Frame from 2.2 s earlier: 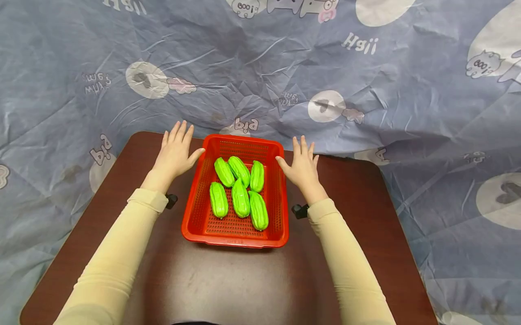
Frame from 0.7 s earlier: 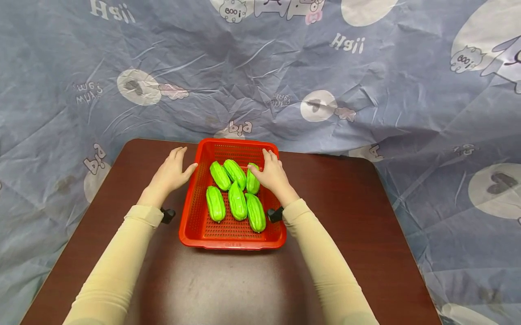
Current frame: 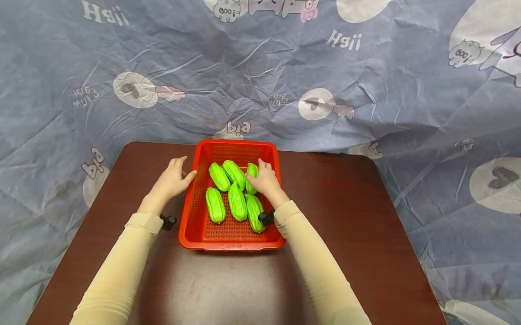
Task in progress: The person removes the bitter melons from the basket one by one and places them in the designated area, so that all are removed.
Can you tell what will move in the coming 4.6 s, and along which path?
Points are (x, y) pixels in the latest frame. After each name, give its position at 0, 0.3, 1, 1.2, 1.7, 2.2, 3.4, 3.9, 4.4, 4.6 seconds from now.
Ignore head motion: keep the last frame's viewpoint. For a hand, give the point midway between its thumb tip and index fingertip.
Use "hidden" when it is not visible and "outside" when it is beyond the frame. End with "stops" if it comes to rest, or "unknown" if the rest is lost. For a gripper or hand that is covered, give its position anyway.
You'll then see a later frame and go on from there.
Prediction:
green bitter melon: (252, 179) (252, 179) (252, 177) (252, 177) (252, 176) (254, 164) (296, 163) (295, 175) (294, 183) (293, 184)
right hand: (258, 166) (258, 169) (258, 174) (258, 176) (259, 176) (262, 166) (305, 162) (303, 174) (303, 181) (302, 182)

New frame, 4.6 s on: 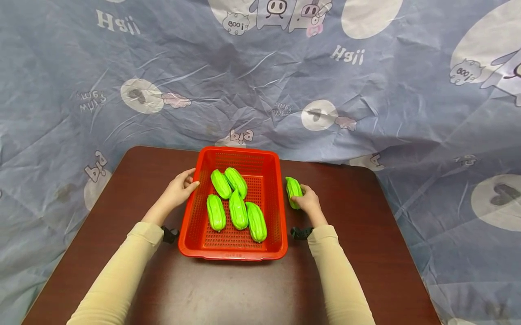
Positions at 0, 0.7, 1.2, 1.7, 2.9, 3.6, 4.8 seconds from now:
right hand: (303, 191) (303, 192) (305, 178) (292, 165) (256, 169) (248, 179) (246, 183)

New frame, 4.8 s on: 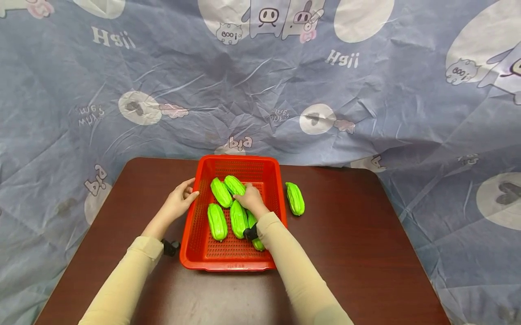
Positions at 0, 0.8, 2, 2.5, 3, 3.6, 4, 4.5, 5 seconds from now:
green bitter melon: (236, 188) (237, 184) (262, 168) (284, 167) (306, 173) (311, 188) (311, 195) stops
right hand: (245, 190) (247, 188) (272, 172) (295, 170) (316, 176) (323, 190) (323, 197) (321, 200) (319, 201)

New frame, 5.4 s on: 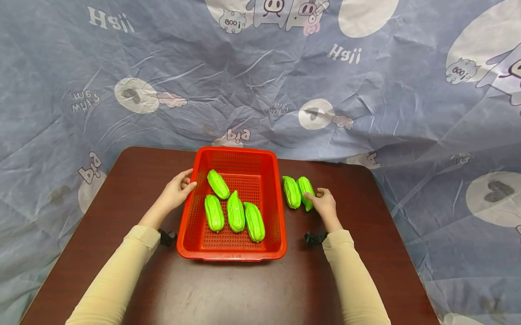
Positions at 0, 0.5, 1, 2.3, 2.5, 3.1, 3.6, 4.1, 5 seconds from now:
green bitter melon: (218, 184) (218, 184) (218, 184) (218, 184) (218, 184) (217, 183) (217, 183) (218, 181) (229, 169)
right hand: (318, 191) (302, 169) (277, 161) (224, 177) (223, 179) (222, 182) (224, 187) (224, 183) (235, 172)

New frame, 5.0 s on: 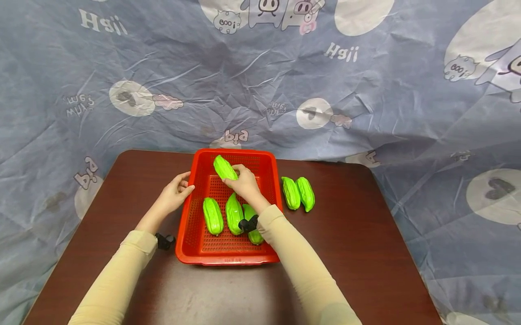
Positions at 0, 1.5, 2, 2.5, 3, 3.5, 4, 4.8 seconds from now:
green bitter melon: (226, 171) (288, 161) (310, 169) (322, 183) (324, 193) (321, 196) stops
right hand: (233, 174) (296, 164) (319, 172) (332, 185) (334, 195) (331, 199) (332, 198) (313, 176)

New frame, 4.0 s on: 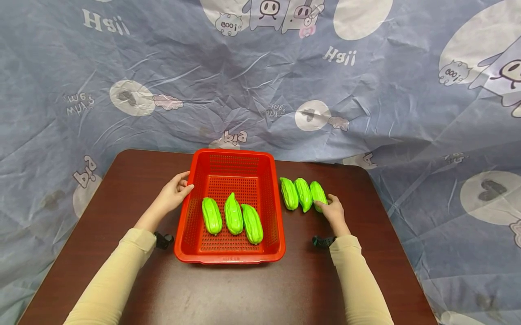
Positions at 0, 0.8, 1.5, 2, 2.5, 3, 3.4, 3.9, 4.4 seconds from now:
green bitter melon: (252, 224) (252, 224) (252, 224) (252, 224) (252, 224) (252, 224) (253, 225) (253, 223) (252, 207)
right hand: (329, 198) (311, 176) (270, 179) (255, 192) (252, 200) (251, 209) (252, 214) (253, 213) (254, 198)

